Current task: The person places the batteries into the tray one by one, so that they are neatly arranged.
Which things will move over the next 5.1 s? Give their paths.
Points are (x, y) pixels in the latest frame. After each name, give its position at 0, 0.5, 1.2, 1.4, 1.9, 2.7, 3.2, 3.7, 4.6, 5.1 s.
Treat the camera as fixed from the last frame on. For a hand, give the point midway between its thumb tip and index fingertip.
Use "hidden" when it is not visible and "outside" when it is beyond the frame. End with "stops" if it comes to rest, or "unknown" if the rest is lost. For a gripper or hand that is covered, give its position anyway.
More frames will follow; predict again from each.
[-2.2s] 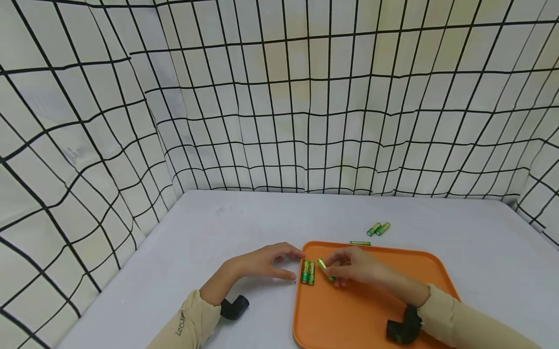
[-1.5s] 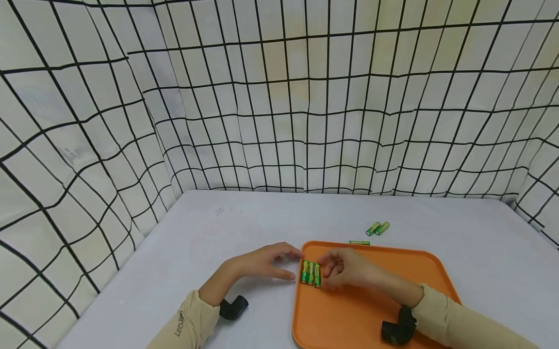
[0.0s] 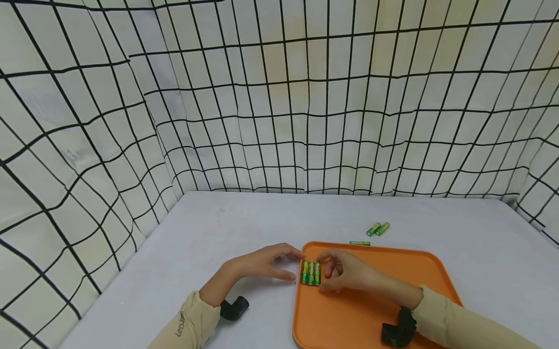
right hand: (307, 271) (319, 269) (336, 252) (338, 246) (348, 238) (347, 243) stops

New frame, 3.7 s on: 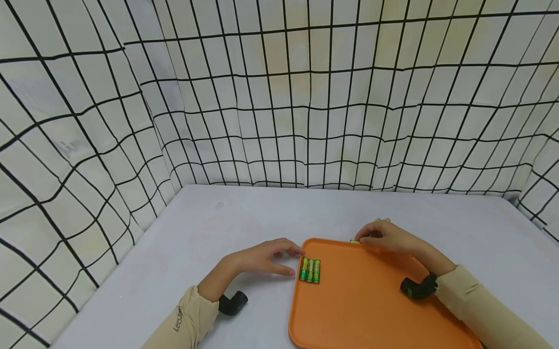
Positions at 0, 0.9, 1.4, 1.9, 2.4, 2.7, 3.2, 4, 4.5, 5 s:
green and yellow battery: (358, 241) (360, 241) (358, 240) (357, 235) (351, 238) (346, 245) (339, 254) (332, 266) (328, 270) (323, 272)
right hand: (347, 240) (350, 240) (349, 240) (348, 236) (342, 240) (338, 247) (331, 256) (318, 264) (314, 263) (313, 263)

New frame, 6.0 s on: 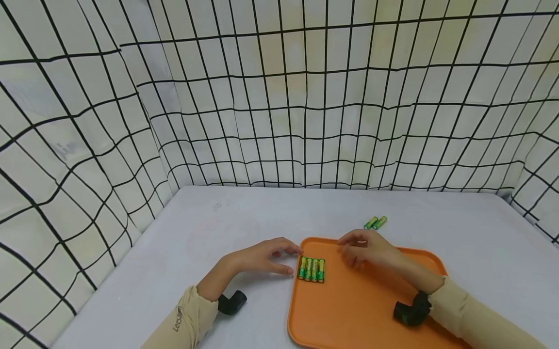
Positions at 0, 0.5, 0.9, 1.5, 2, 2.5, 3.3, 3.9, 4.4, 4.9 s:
green and yellow battery: (380, 223) (380, 223) (380, 223) (380, 223) (380, 223) (380, 223) (381, 224) (378, 222) (375, 226) (366, 234)
right hand: (330, 247) (341, 237) (349, 230) (361, 221) (366, 218) (366, 221) (367, 223) (365, 221) (362, 225) (352, 231)

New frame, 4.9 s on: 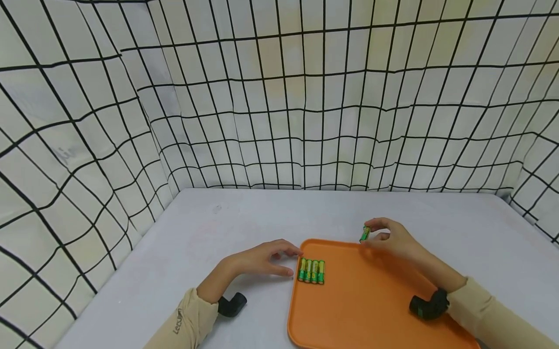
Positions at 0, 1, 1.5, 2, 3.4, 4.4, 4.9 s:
green and yellow battery: (365, 235) (342, 255) (334, 266) (328, 272) stops
right hand: (351, 233) (329, 254) (321, 265) (315, 269) (318, 265) (344, 231) (354, 221)

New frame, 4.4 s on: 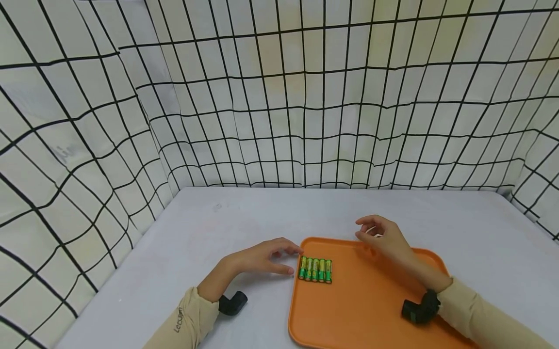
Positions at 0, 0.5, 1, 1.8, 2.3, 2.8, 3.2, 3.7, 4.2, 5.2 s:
green and yellow battery: (370, 223) (370, 223) (371, 222) (371, 222) (370, 222) (368, 224) (363, 232) (361, 233) (353, 243) (338, 264)
right hand: (345, 229) (355, 220) (358, 217) (359, 223) (357, 222) (356, 224) (351, 230) (350, 232) (341, 241) (327, 262)

